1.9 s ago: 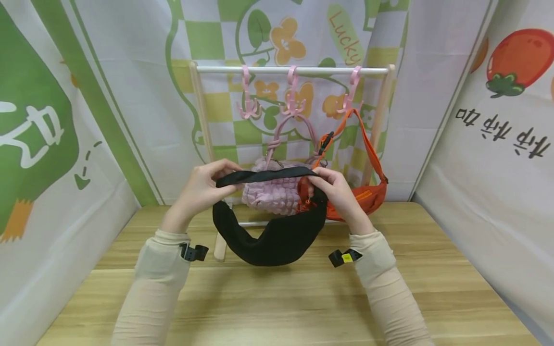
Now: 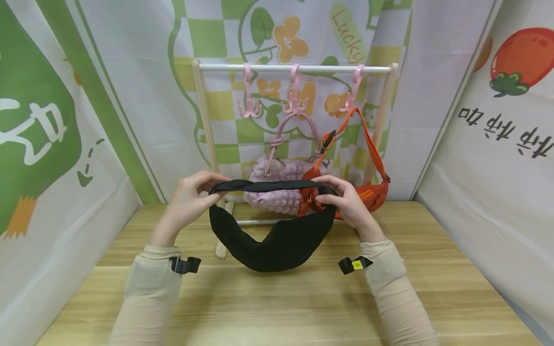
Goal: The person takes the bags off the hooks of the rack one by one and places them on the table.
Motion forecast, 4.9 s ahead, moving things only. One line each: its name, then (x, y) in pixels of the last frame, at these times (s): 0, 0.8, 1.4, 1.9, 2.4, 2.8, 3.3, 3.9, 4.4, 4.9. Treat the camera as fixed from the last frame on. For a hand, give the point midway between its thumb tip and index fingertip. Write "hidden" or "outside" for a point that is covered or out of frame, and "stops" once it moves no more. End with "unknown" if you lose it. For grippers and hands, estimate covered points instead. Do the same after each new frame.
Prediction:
black crescent shoulder bag: (273, 247) (272, 255) (269, 253) (268, 255) (267, 256) (265, 255) (258, 258) (250, 261) (247, 262) (245, 275)
left hand: (222, 187) (215, 193) (215, 197) (213, 201) (210, 206) (208, 210) (199, 212) (190, 216) (187, 216) (190, 223)
right hand: (306, 188) (307, 195) (308, 198) (310, 200) (312, 202) (311, 205) (306, 206) (297, 207) (292, 208) (291, 217)

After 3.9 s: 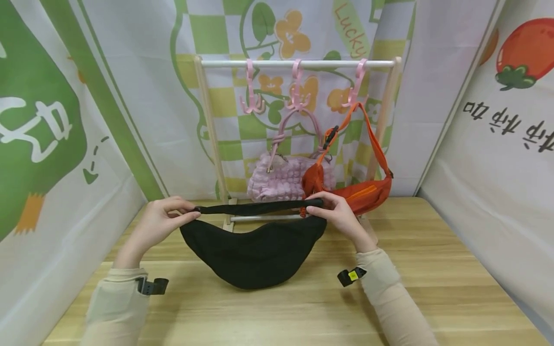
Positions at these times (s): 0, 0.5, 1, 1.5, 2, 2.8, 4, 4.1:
black crescent shoulder bag: (254, 257) (250, 258) (248, 271) (248, 277) (245, 285) (242, 288) (235, 294) (234, 295)
left hand: (194, 212) (191, 212) (193, 219) (194, 226) (193, 231) (191, 235) (187, 244) (186, 245)
right hand: (300, 204) (295, 205) (293, 213) (293, 219) (290, 227) (288, 229) (281, 238) (280, 238)

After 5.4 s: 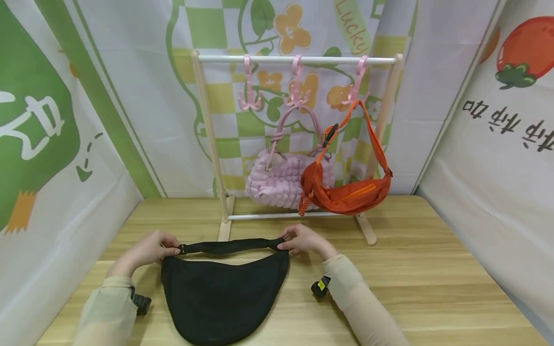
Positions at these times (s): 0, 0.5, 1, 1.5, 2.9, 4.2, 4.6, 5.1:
left hand: (177, 251) (176, 253) (176, 254) (176, 253) (177, 224) (182, 188) (187, 180) (193, 173)
right hand: (271, 241) (272, 242) (272, 242) (272, 242) (279, 229) (292, 200) (295, 191) (298, 183)

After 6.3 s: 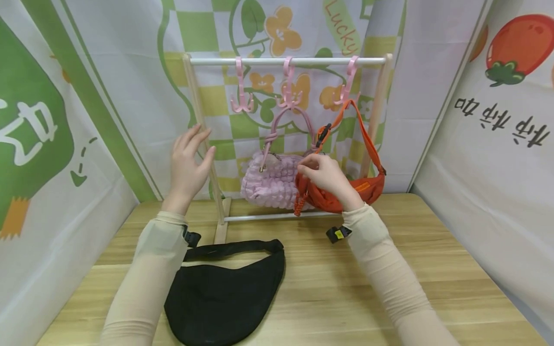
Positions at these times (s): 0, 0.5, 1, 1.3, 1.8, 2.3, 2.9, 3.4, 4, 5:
right hand: (289, 166) (289, 159) (291, 150) (291, 143) (289, 134) (287, 125) (291, 119) (293, 115) stops

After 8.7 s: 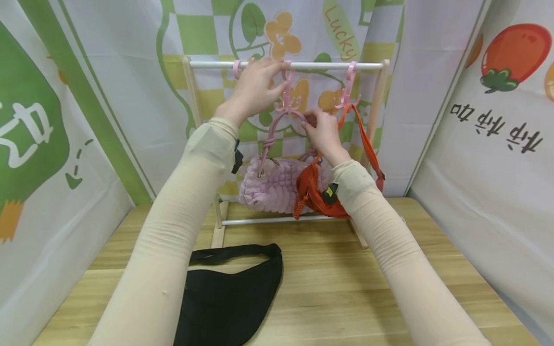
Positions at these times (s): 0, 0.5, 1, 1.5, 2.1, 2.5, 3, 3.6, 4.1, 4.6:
right hand: (294, 121) (293, 119) (292, 118) (291, 117) (292, 115) (294, 112) (296, 107) (298, 103) (300, 101) (303, 101)

